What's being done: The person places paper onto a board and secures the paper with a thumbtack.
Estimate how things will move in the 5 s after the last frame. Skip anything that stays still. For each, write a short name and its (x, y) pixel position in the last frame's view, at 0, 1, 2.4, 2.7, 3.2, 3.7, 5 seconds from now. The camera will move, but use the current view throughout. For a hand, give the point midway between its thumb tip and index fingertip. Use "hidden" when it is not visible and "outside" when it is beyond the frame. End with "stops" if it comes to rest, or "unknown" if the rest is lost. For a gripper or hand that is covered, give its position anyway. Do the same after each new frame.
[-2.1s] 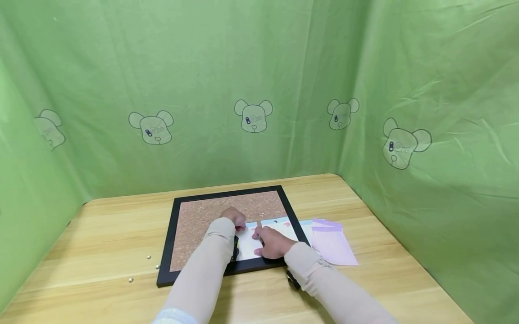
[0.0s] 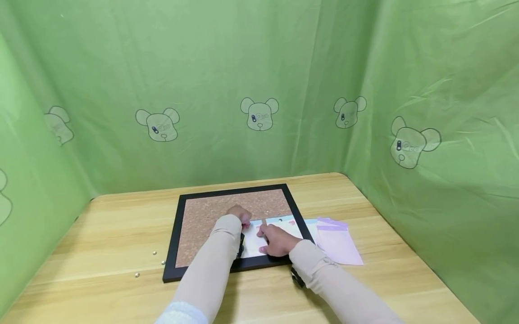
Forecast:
left hand: (259, 221) (258, 223) (239, 223) (234, 228) (219, 240) (209, 266) (208, 267)
right hand: (271, 243) (271, 242) (270, 241) (270, 241) (271, 242) (270, 241) (330, 227)

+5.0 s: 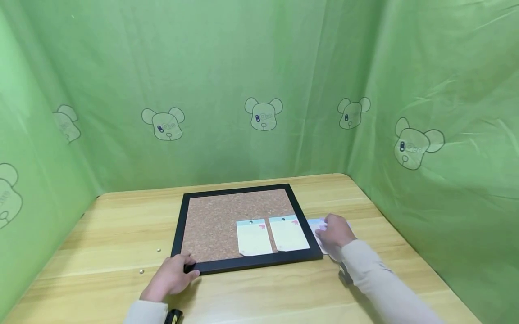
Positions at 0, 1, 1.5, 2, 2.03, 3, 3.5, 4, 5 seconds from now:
lilac note paper: (335, 248) (338, 243) (336, 232) (328, 214) (326, 214) (296, 215) (283, 216) (273, 218) (251, 224)
right hand: (333, 227) (358, 233) (364, 217) (352, 209) (351, 209) (319, 206) (307, 208) (296, 210) (275, 218)

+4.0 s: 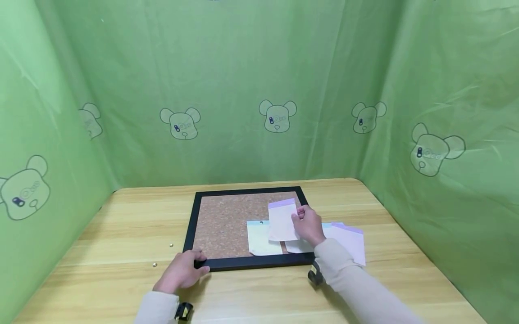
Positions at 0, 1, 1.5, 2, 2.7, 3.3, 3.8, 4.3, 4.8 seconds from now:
lilac note paper: (283, 220) (261, 224) (251, 228) (242, 229) (231, 237) (229, 239) stops
right hand: (307, 213) (285, 219) (276, 222) (267, 224) (256, 233) (255, 236) (253, 237) (250, 235) (250, 240)

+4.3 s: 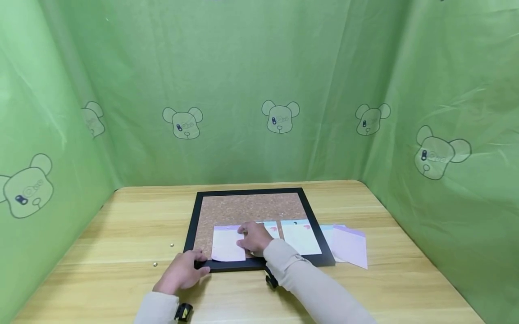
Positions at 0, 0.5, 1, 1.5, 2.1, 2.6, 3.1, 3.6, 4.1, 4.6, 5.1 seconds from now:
small metal thumbtack: (172, 245) (172, 245) (172, 245) (172, 245) (172, 244) (174, 244) (183, 236) (192, 228) (201, 221) (213, 221) (219, 226)

